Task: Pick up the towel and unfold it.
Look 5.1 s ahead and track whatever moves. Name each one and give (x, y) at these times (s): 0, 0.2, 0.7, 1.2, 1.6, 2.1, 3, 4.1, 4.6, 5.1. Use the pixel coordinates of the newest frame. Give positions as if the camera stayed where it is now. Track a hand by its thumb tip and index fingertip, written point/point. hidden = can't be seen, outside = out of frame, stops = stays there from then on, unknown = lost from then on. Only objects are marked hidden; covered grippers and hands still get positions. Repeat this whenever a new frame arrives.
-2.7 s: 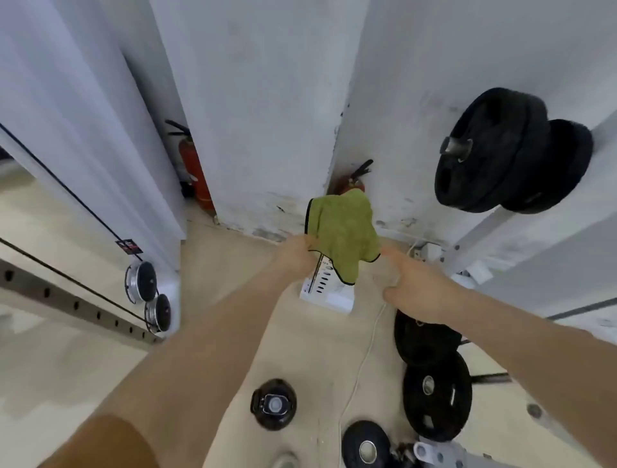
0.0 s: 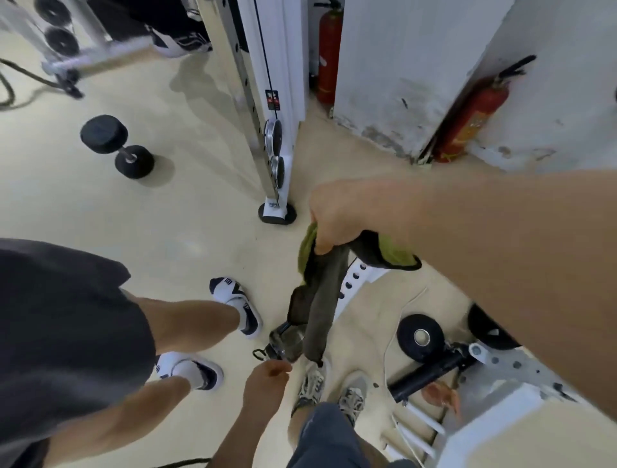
green and grey towel: (333, 280) (284, 336) (329, 355) (326, 339) (362, 364) (400, 282) (404, 252) (318, 364) (328, 383) (385, 426)
white perforated safety arm: (355, 280) (355, 280) (355, 280) (329, 296) (339, 308) (424, 224) (419, 211) (396, 237) stops
dark translucent water bottle: (287, 343) (287, 343) (287, 343) (287, 343) (287, 343) hidden hidden (296, 330) (342, 349) (388, 350)
left hand: (282, 381)/(294, 374) (269, 372)/(278, 372) (300, 326)/(306, 314) (323, 322)/(318, 317) (348, 338)/(336, 336) (407, 216)/(410, 195) (422, 184)/(413, 167) (284, 363)/(274, 345) (351, 358)/(346, 332) (394, 362)/(400, 347)
right hand: (312, 246)/(328, 238) (288, 325)/(304, 320) (332, 345)/(331, 338) (332, 311)/(327, 320) (360, 328)/(356, 337) (429, 227)/(425, 237) (432, 205)/(424, 220) (294, 367)/(302, 356) (330, 378)/(342, 356) (410, 412)/(396, 409)

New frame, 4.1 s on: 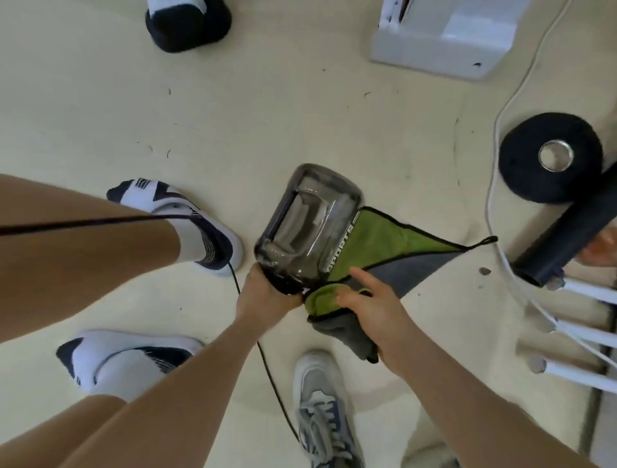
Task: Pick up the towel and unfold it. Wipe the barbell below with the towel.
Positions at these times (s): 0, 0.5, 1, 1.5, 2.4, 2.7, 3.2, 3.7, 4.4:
green and grey towel: (386, 270) (470, 310) outside hidden hidden hidden hidden hidden hidden
dark translucent water bottle: (308, 227) (456, 208) (548, 178) (537, 180) stops
left hand: (307, 294)/(276, 269) (487, 221)/(443, 165) (576, 199)/(578, 161) unknown
right hand: (334, 296)/(343, 267) (473, 293)/(478, 219) outside unknown

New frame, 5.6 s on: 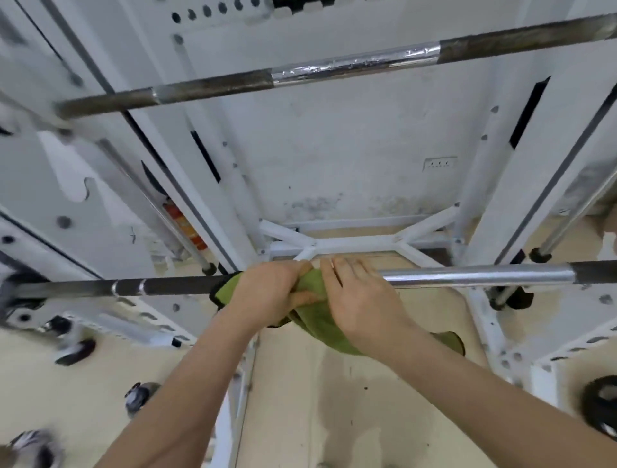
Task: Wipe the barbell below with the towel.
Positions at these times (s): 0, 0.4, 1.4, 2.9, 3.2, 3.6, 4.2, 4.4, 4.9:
green and grey towel: (316, 311) (287, 307) (333, 306) (398, 328) (562, 324) (532, 319) (550, 283) (548, 279) outside
left hand: (323, 295)/(307, 276) (316, 238)/(292, 269) (298, 309)/(328, 271) (380, 291)/(376, 276) (584, 285)/(555, 264) (542, 259)/(493, 274) (504, 235)/(484, 246) (470, 269)/(442, 276) (579, 211)/(591, 189)
right hand: (344, 287)/(339, 268) (356, 272)/(345, 260) (360, 302)/(383, 276) (420, 279)/(421, 271) (604, 297)/outside (520, 279)/(528, 275) (570, 228)/(588, 261) outside outside

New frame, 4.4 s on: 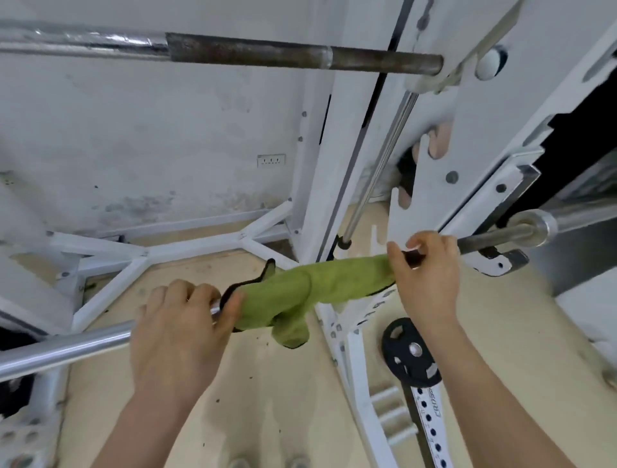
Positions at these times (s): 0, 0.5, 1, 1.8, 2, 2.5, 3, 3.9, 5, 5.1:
green and grey towel: (304, 292) (403, 315) (372, 281) (297, 311) (215, 332) (358, 287) (254, 358) (214, 365) (436, 275) (447, 277)
left hand: (234, 297)/(213, 307) (304, 234)/(305, 216) (425, 264)/(389, 256) (271, 266)/(267, 295) (265, 265)/(263, 287) (321, 293)/(336, 289) (219, 279)/(225, 280) (166, 354)/(180, 302) (436, 253)/(409, 250) (448, 248)/(424, 242)
right hand: (386, 244)/(401, 247) (436, 235)/(432, 243) (442, 239)/(429, 234) (384, 277)/(370, 269) (343, 303)/(325, 285) (378, 269)/(371, 249) (281, 286)/(266, 265) (211, 335)/(207, 293) (496, 257)/(488, 241) (508, 255)/(502, 242)

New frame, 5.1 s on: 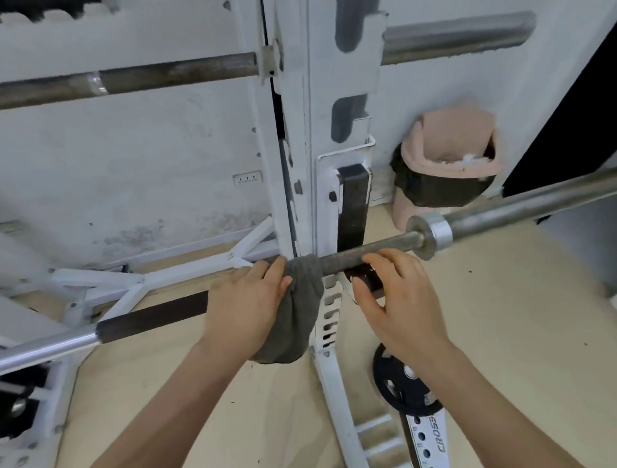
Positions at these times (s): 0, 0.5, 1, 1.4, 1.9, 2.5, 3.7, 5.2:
green and grey towel: (294, 309) (265, 312) (137, 381) outside outside outside outside outside
left hand: (285, 275)/(276, 267) (231, 289)/(230, 277) (95, 364)/(92, 313) outside outside outside outside outside
right hand: (359, 279)/(363, 261) (296, 307)/(293, 268) (87, 354)/(76, 303) outside outside outside outside outside

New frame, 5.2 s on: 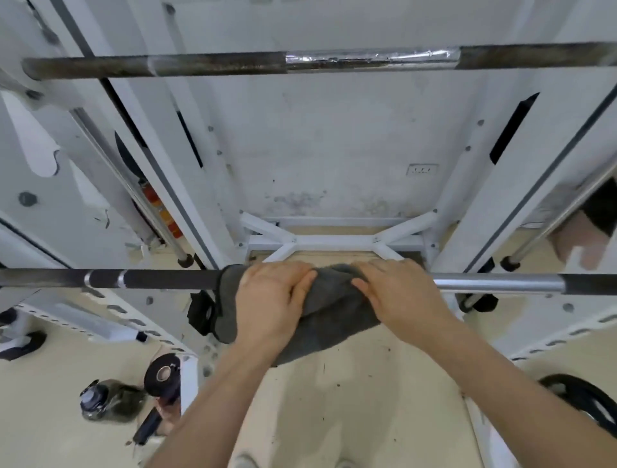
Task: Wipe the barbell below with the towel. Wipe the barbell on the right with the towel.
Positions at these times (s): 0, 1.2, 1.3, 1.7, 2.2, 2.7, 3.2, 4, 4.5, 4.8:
green and grey towel: (318, 309) (332, 249) (332, 316) (355, 297) (506, 295) outside outside outside outside outside
left hand: (309, 272)/(312, 275) (346, 254)/(306, 277) (345, 311)/(330, 322) (336, 310)/(339, 285) (524, 297)/(532, 282) outside outside/(586, 284) outside outside outside
right hand: (348, 277)/(345, 270) (392, 246)/(406, 256) (396, 317)/(395, 321) (480, 305)/(491, 257) outside/(603, 265) outside outside outside outside outside

